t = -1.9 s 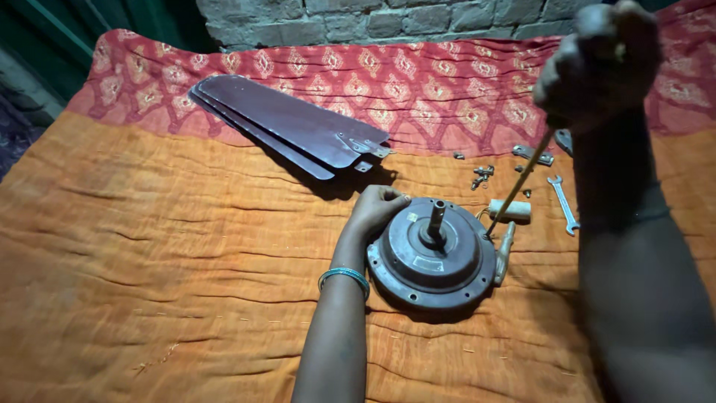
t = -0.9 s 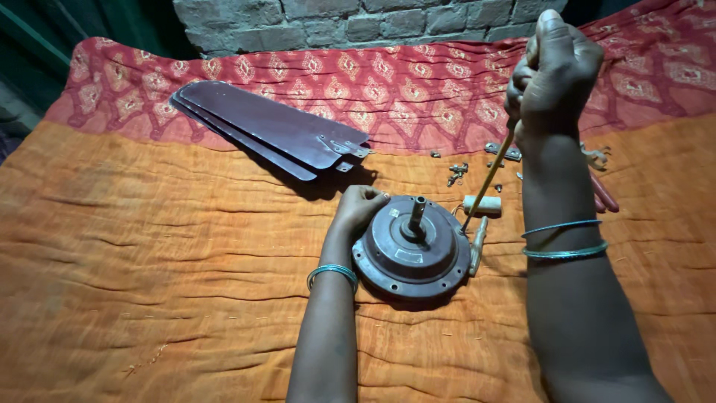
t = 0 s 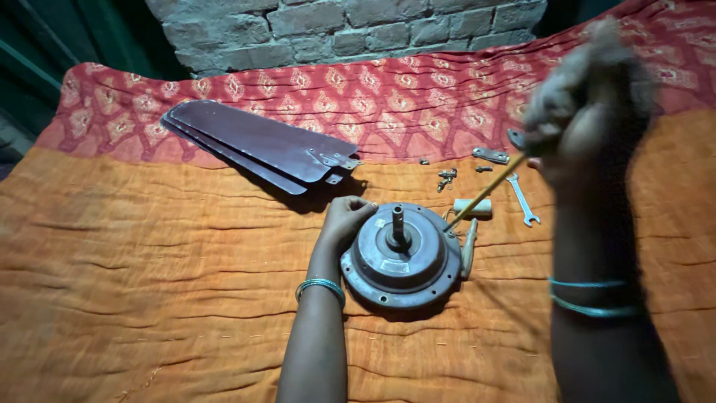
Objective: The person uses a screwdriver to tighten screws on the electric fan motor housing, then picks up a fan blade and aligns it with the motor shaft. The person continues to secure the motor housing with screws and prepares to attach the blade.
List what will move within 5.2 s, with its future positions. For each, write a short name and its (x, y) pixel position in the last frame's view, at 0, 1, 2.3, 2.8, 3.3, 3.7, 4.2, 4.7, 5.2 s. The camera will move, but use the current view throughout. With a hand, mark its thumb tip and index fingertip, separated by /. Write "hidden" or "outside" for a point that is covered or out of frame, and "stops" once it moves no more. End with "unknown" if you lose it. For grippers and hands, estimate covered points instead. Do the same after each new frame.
yellow-shaft screwdriver with green handle: (506, 174) (520, 176) (447, 164) (474, 162) (469, 151) (473, 156) (483, 159) (478, 149) (450, 153)
right hand: (611, 49)/(580, 103) (640, 61)/(612, 108) (495, 34)/(472, 99) (516, 31)/(508, 75) (501, 47)/(503, 84) (557, 22)/(521, 76) (555, 25)/(527, 65) (538, 26)/(522, 65) (480, 19)/(473, 69)

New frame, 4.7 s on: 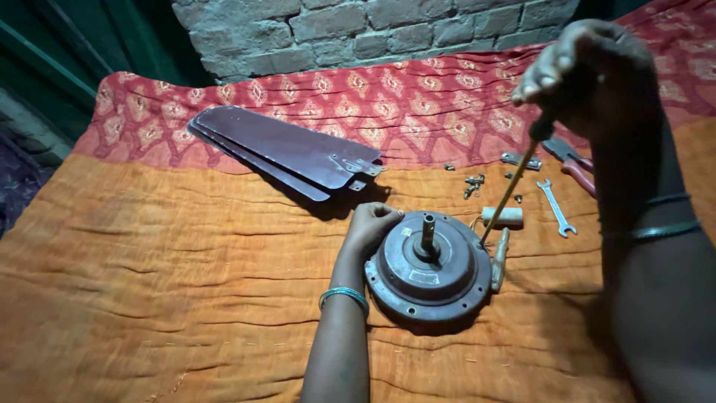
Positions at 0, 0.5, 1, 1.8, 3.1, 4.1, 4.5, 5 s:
yellow-shaft screwdriver with green handle: (525, 160) (491, 165) (506, 169) (484, 160) (636, 249) stops
left hand: (403, 214)/(400, 219) (403, 215)/(401, 220) (405, 213)/(403, 219) (403, 214)/(401, 218) (405, 214)/(403, 218) (406, 215)/(405, 220) (385, 228)/(381, 232) (397, 217)/(395, 225)
right hand: (593, 27)/(573, 69) (526, 21)/(516, 74) (530, 23)/(524, 69) (524, 28)/(525, 81) (490, 248)/(498, 239) (506, 202)/(510, 201) (529, 195)/(532, 191) (527, 195)/(530, 190)

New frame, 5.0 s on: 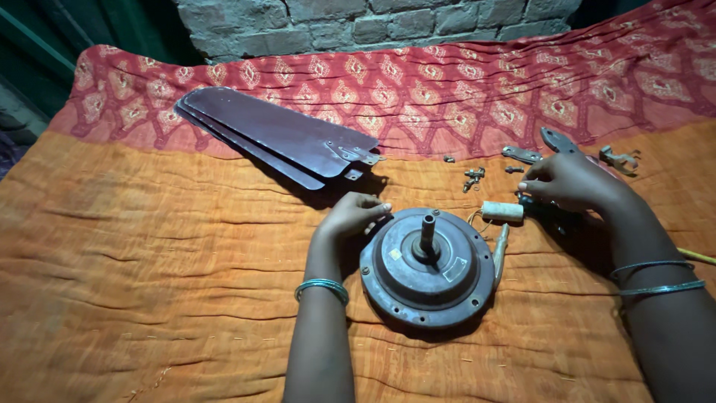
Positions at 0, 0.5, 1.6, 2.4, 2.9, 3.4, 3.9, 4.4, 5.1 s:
metal bolt with nut: hidden hidden (480, 176) (480, 177) (499, 175) (500, 180) stops
small dark fastener: hidden hidden hidden hidden (486, 182) (485, 182) (503, 150) (516, 148) hidden
right hand: (525, 188)/(528, 184) (494, 179)/(495, 174) (489, 168)/(489, 159) (495, 188)/(496, 176) (503, 168)/(503, 160) (491, 189)/(485, 176) (516, 147)/(506, 151) (529, 138)/(523, 145) (540, 141)/(537, 143)

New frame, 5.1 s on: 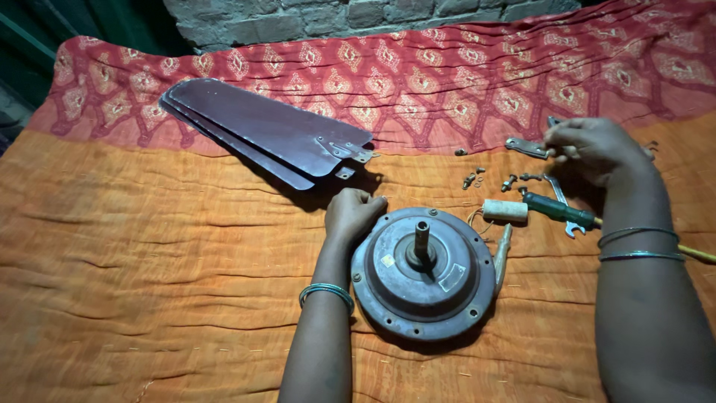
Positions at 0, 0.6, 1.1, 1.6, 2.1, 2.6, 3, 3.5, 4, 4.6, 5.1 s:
short metal screw: (522, 190) (522, 190) (518, 156) (501, 167) (483, 158) (463, 146) (521, 214) (512, 242) (495, 260) (498, 265) (492, 266)
left hand: (383, 201)/(375, 216) (403, 204)/(383, 220) (407, 205)/(391, 219) (409, 205)/(391, 220) (408, 204)/(392, 219) (408, 202)/(393, 218) (389, 220)/(379, 236) (398, 218)/(396, 231) (390, 218)/(386, 224) stops
right hand: (551, 133)/(548, 135) (528, 180)/(540, 183) (524, 157)/(516, 158) (508, 169)/(500, 166) (488, 164)/(483, 159) (480, 146)/(465, 141) (531, 218)/(511, 205) (525, 249)/(510, 240) (507, 264)/(497, 263) (510, 272)/(488, 255) (496, 279)/(491, 260)

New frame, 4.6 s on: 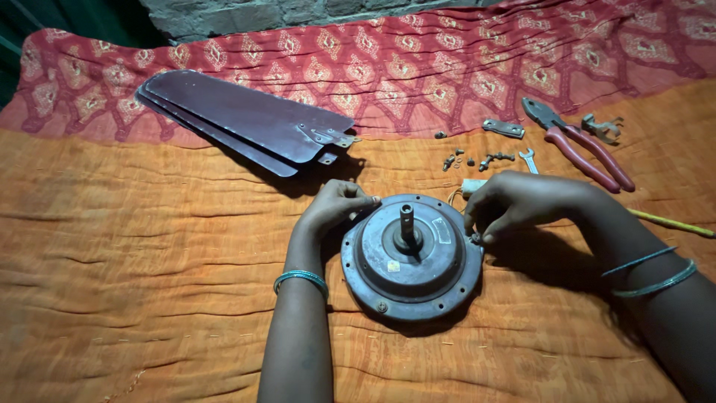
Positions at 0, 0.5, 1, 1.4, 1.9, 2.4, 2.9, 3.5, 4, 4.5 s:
right hand: (487, 243)/(467, 229) (474, 250)/(470, 233) (477, 250)/(467, 236) (475, 249)/(470, 230) (481, 243)/(465, 232) (487, 238)/(471, 222) (471, 250)/(468, 230) (476, 247)/(464, 236) (485, 246)/(468, 230) (466, 245)/(460, 227)

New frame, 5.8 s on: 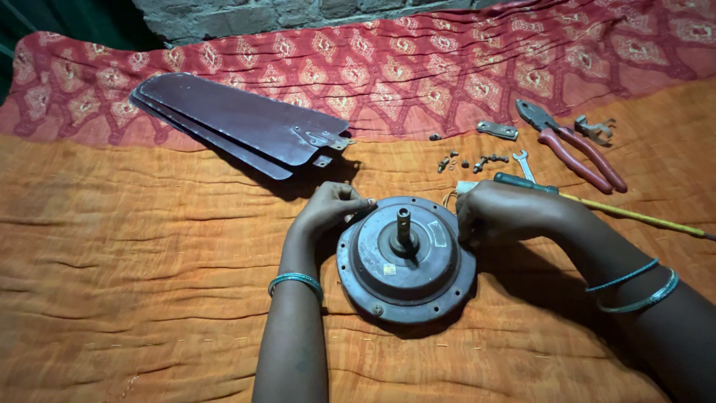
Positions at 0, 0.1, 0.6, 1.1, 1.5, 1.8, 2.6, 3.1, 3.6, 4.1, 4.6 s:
metal bolt with nut: (480, 165) (480, 165) (480, 165) (480, 165) (480, 165) (480, 165) hidden hidden hidden hidden (463, 154)
right hand: (477, 244)/(461, 237) (476, 244)/(461, 237) (502, 157)/(498, 150) (481, 136)/(481, 129) (478, 147)/(480, 139) (480, 153)/(477, 143) (451, 163)/(443, 151) (455, 148)/(450, 147) (459, 144)/(451, 140) (467, 169)/(471, 157) (475, 156)/(468, 154)

